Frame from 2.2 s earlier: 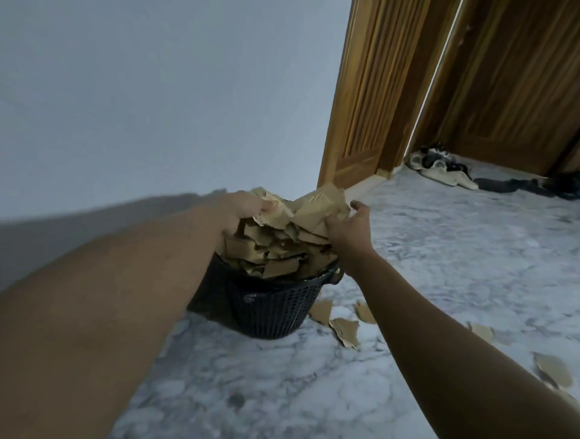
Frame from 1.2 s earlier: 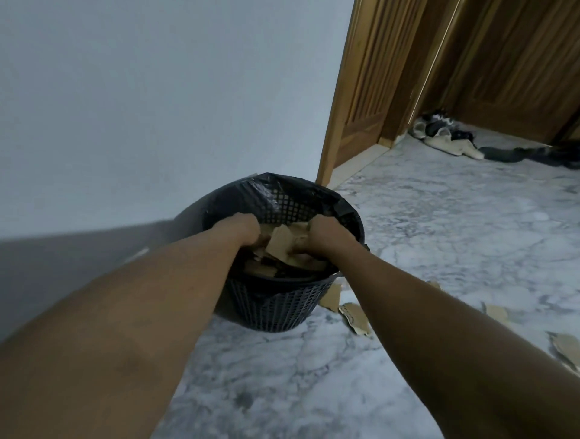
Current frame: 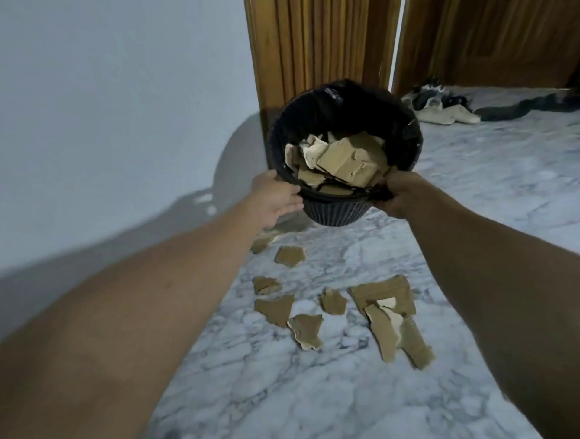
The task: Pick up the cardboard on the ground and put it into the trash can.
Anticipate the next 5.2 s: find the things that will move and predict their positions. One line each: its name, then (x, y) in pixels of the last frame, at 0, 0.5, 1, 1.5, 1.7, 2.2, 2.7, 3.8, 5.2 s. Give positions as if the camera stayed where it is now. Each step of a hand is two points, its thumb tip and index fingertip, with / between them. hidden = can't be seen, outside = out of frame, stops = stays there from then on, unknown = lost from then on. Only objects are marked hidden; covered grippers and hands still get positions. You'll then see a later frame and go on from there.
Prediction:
black mesh trash can: (343, 152) (405, 181) (393, 180) (383, 180) stops
large bunch of torn cardboard: (340, 163) (392, 173) (390, 168) stops
stack of large cardboard pieces: (390, 312) (390, 312) (390, 312) (389, 305) (377, 308) (371, 325) (377, 326) (527, 403) (459, 378)
crumpled cardboard scraps: hidden (579, 383) (579, 383) (579, 383) (579, 383) (579, 383) (579, 383) outside (552, 361)
left hand: (300, 192)/(283, 176) (380, 177)/(368, 177) (386, 168)/(366, 178) (378, 298)/(378, 276) (357, 332)/(367, 311) (351, 328)/(355, 334) (362, 347)/(360, 300) (502, 381)/(512, 363) (464, 383)/(449, 349)
right hand: (380, 184)/(373, 177) (421, 173)/(417, 184) (426, 159)/(424, 178) (396, 317)/(406, 307) (370, 353)/(383, 341) (380, 376)/(392, 360) (391, 358)/(420, 359) (562, 349)/outside (554, 342)/(552, 361)

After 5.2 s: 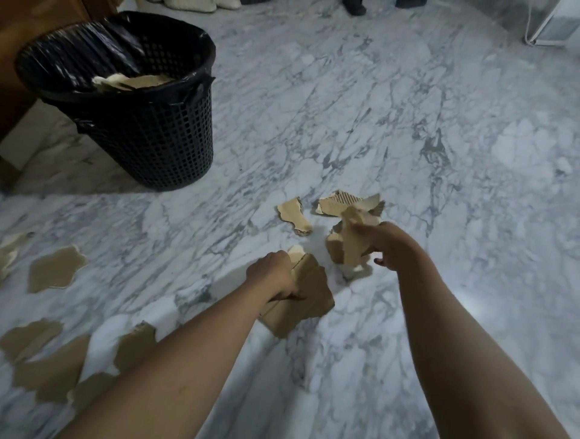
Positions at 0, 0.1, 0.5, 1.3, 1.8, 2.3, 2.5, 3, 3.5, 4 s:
stack of large cardboard pieces: (299, 294) (297, 291) (300, 256) (301, 255) (258, 258) (76, 355) (65, 384) (79, 382) (22, 308) (42, 350)
crumpled cardboard scraps: (352, 240) (340, 245) (337, 245) (337, 222) (319, 250) (236, 283) (157, 333) (142, 339) (126, 336) (133, 357)
white-edged cardboard scrap: (92, 389) (92, 389) (92, 389) (92, 389) (92, 389) (92, 389) (92, 389) (92, 389) (92, 389) (95, 377)
triangular cardboard piece: (54, 371) (54, 371) (54, 371) (54, 371) (54, 371) (54, 371) (54, 371) (44, 413) hidden hidden
left hand: (304, 296)/(285, 272) (297, 286)/(287, 264) (296, 258)/(294, 222) (290, 247)/(291, 223) (233, 268)/(236, 243) (54, 368)/(45, 348) (52, 394)/(51, 356) (64, 393)/(49, 373) (25, 301)/outside (44, 345)/(9, 336)
right hand: (349, 223)/(351, 239) (327, 236)/(343, 246) (325, 239)/(339, 243) (323, 224)/(340, 221) (306, 252)/(324, 247) (216, 296)/(241, 285) (133, 352)/(156, 331) (126, 374)/(145, 338) (110, 352)/(121, 337) (143, 383)/(149, 346)

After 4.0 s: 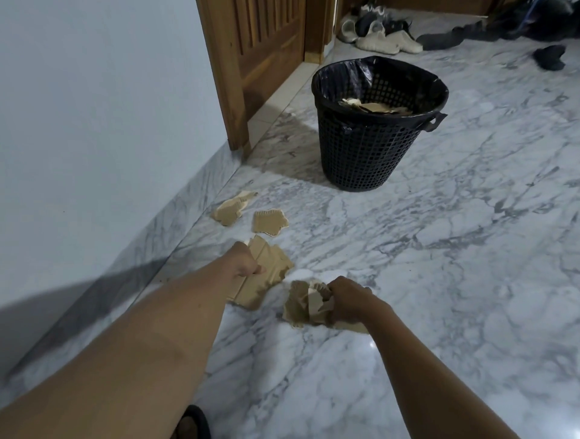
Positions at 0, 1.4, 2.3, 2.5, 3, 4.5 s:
stack of large cardboard pieces: (259, 272) (289, 280) (235, 237) (231, 239) (247, 261) (394, 90)
crumpled cardboard scraps: (317, 303) (338, 280) (261, 235) (260, 233) (285, 244) outside
elongated peeled cardboard scrap: (232, 208) (232, 208) (242, 200) (240, 199) hidden hidden
left hand: (265, 269)/(242, 254) (283, 279)/(274, 262) (240, 215)/(241, 215) (241, 224)/(240, 216) (256, 257)/(242, 243) (372, 71)/(336, 45)
right hand: (326, 324)/(328, 301) (325, 286)/(341, 280) (270, 247)/(271, 216) (270, 244)/(271, 217) (280, 261)/(288, 241) (414, 31)/outside

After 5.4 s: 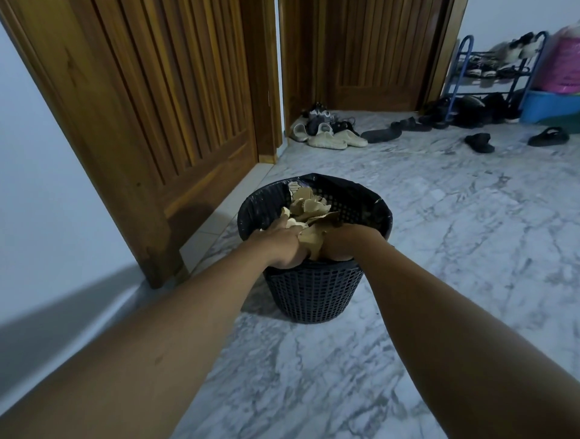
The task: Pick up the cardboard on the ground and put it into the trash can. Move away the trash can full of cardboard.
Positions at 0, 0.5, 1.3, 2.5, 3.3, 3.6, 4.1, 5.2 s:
black mesh trash can: (314, 253) (314, 253) (314, 236) hidden outside outside outside outside
large bunch of torn cardboard: (306, 226) (306, 226) (310, 222) hidden outside outside outside outside
crumpled cardboard scraps: (306, 204) (306, 204) (306, 189) hidden hidden hidden hidden hidden
left hand: (306, 246)/(299, 225) (299, 225)/(293, 208) (278, 229)/(276, 228) unknown
right hand: (315, 249)/(319, 248) (361, 223)/(370, 196) (350, 232)/(352, 235) unknown

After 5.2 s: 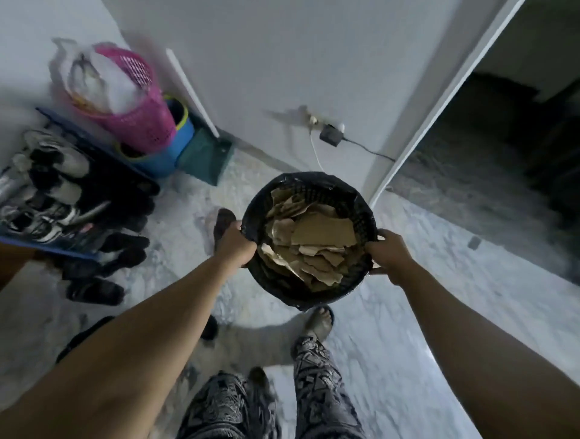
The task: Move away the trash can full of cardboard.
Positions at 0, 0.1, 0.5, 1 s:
black mesh trash can: (309, 240) (315, 230) (325, 218) (336, 205)
large bunch of torn cardboard: (308, 243) (314, 233) (323, 219) (334, 206)
left hand: (254, 240)/(253, 229) (269, 232)/(268, 223) (297, 214)/(297, 209) (312, 203)/(311, 198)
right hand: (361, 247)/(361, 234) (361, 238)/(360, 230) (352, 232)/(353, 231) (356, 222)/(359, 219)

